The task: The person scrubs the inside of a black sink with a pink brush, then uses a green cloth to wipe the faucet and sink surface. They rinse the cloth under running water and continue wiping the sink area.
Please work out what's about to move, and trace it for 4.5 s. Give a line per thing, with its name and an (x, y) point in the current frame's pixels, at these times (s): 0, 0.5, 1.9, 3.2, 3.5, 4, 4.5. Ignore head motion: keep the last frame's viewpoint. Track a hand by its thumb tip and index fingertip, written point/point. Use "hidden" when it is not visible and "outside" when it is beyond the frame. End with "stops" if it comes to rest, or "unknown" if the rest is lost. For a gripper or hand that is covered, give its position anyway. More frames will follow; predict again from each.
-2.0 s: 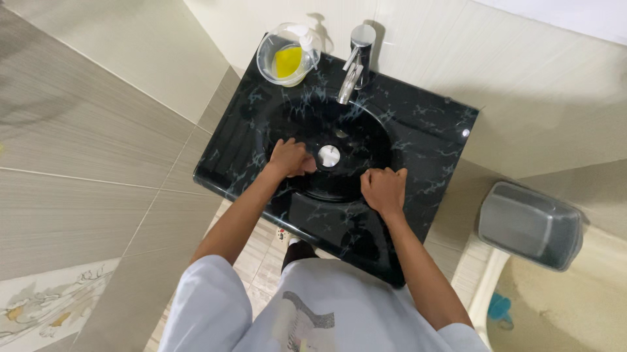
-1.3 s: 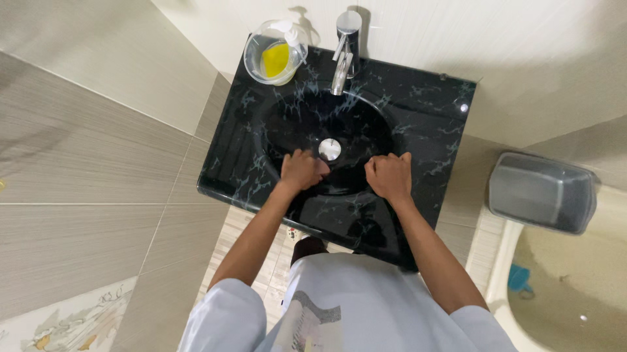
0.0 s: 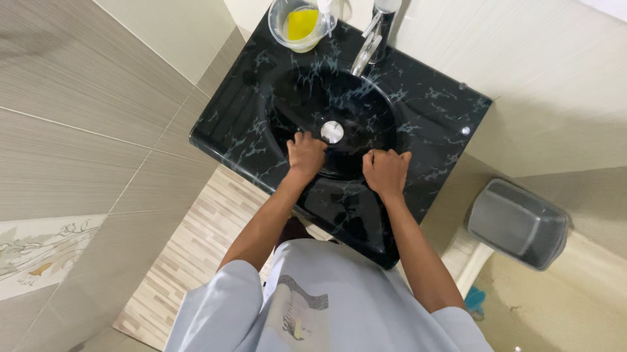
pink scrub brush: (315, 147) (316, 148) (332, 154) (336, 133) (320, 161) (354, 167) (363, 146)
left hand: (326, 156)/(324, 152) (324, 154)/(322, 148) (339, 161)/(336, 154) (331, 141)/(339, 129) (318, 168)/(328, 159) (345, 172)/(361, 160) (355, 156)/(376, 137)
right hand: (370, 154)/(372, 164) (368, 152)/(372, 165) (376, 152)/(376, 168) (370, 156)/(369, 168) (376, 155)/(373, 167) (388, 155)/(378, 167) (404, 162)/(390, 170)

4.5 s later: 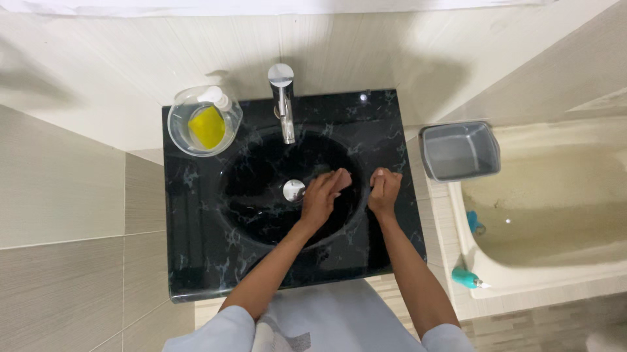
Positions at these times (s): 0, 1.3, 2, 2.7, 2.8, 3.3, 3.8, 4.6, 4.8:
pink scrub brush: (338, 181) (328, 150) (314, 143) (343, 133) (328, 133) (361, 131) (333, 147) (345, 173) (339, 157)
left hand: (338, 192)/(344, 167) (332, 162)/(321, 139) (320, 154)/(303, 134) (343, 147)/(332, 123) (333, 147)/(321, 123) (360, 145)/(354, 118) (335, 158)/(327, 136) (341, 184)/(345, 158) (339, 170)/(338, 144)

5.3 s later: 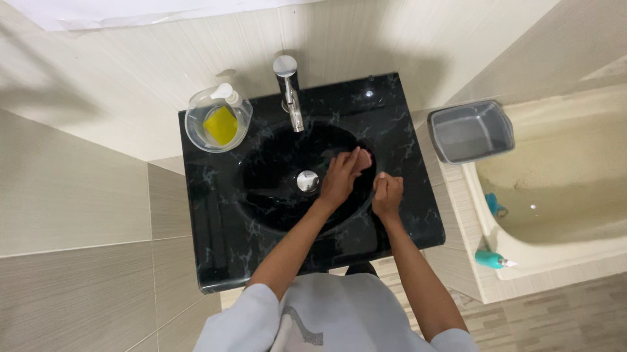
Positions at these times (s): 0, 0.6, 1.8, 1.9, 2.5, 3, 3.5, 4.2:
pink scrub brush: (360, 160) (366, 166) (445, 234) (448, 240) (434, 241) (360, 206) (305, 191) (201, 109)
left hand: (356, 174)/(356, 148) (371, 180)/(366, 153) (455, 247)/(445, 217) (458, 254)/(449, 224) (440, 255)/(431, 223) (362, 212)/(358, 194) (299, 194)/(292, 178) (210, 110)/(183, 112)
right hand: (382, 173)/(377, 188) (404, 202)/(390, 214) (462, 270)/(457, 258) (464, 275)/(457, 263) (449, 273)/(446, 266) (409, 230)/(397, 225) (337, 180)/(327, 184) (272, 158)/(266, 164)

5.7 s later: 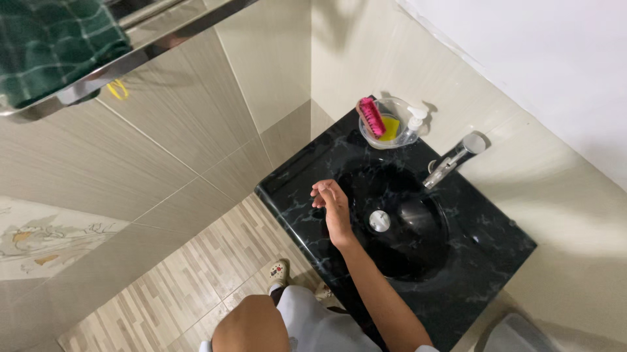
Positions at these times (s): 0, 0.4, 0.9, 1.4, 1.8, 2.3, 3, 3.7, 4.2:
green checked cloth: (54, 49) (54, 49) (106, 12) (291, 153) (346, 201) (386, 223) (388, 213) (379, 183) (449, 156)
left hand: (304, 258)/(297, 188) (19, 68)/outside outside (276, 116)/(281, 117) (345, 166)/(358, 172) (383, 197)/(394, 202) (390, 196)/(386, 195) (375, 176)/(382, 176) (427, 171)/(462, 157)
right hand: (322, 186)/(315, 189) (295, 171)/(289, 177) (277, 145)/(272, 149) (321, 172)/(330, 136) (362, 227)/(376, 205) (412, 233)/(413, 227) (406, 218)/(406, 210) (422, 172)/(436, 178) (444, 176)/(446, 171)

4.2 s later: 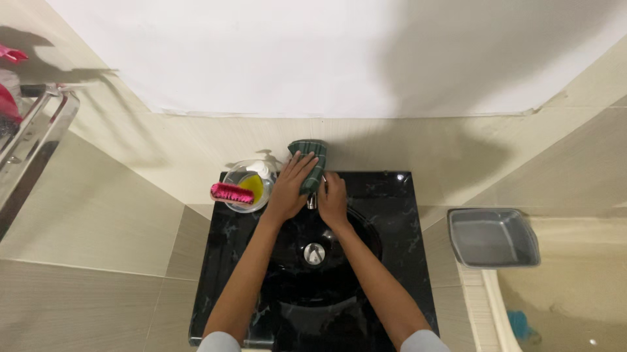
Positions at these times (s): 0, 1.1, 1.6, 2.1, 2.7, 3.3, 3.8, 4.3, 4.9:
green checked cloth: (310, 163) (311, 158) (307, 156) (306, 159) (312, 166) (326, 173) (316, 156) (311, 157) (297, 149)
left hand: (307, 189)/(316, 159) (312, 179)/(317, 152) (317, 167)/(315, 144) (315, 173)/(316, 150) (321, 188)/(326, 160) (345, 189)/(343, 160) (318, 164)/(317, 145) (316, 168)/(311, 148) (306, 162)/(295, 138)
right hand: (322, 178)/(320, 173) (308, 193)/(316, 185) (303, 201)/(316, 192) (299, 202)/(312, 182) (324, 201)/(326, 181) (322, 202)/(324, 194) (318, 201)/(320, 175) stops

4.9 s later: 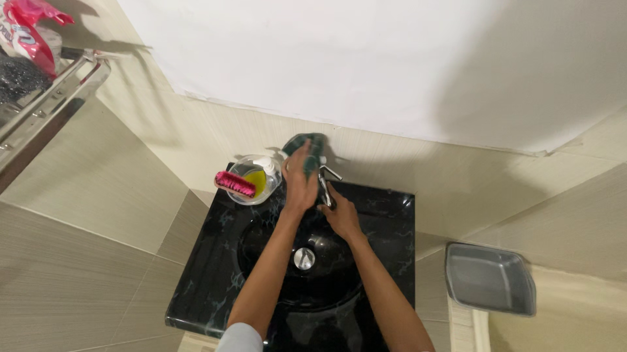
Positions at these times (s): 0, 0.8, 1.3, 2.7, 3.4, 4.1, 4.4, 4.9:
green checked cloth: (308, 152) (317, 157) (322, 161) (319, 160) (321, 160) (328, 165) (334, 169) (318, 159)
left hand: (314, 166)/(308, 141) (325, 178)/(326, 149) (332, 189)/(340, 162) (335, 173)/(333, 154) (335, 176)/(336, 158) (344, 190)/(349, 167) (344, 203)/(356, 176) (337, 172)/(334, 153)
right hand: (321, 208)/(330, 183) (321, 206)/(331, 184) (322, 204)/(326, 196) (326, 205)/(331, 185) (324, 205)/(330, 185) (321, 208)/(327, 203) (322, 207)/(324, 202) (321, 204)/(325, 197)

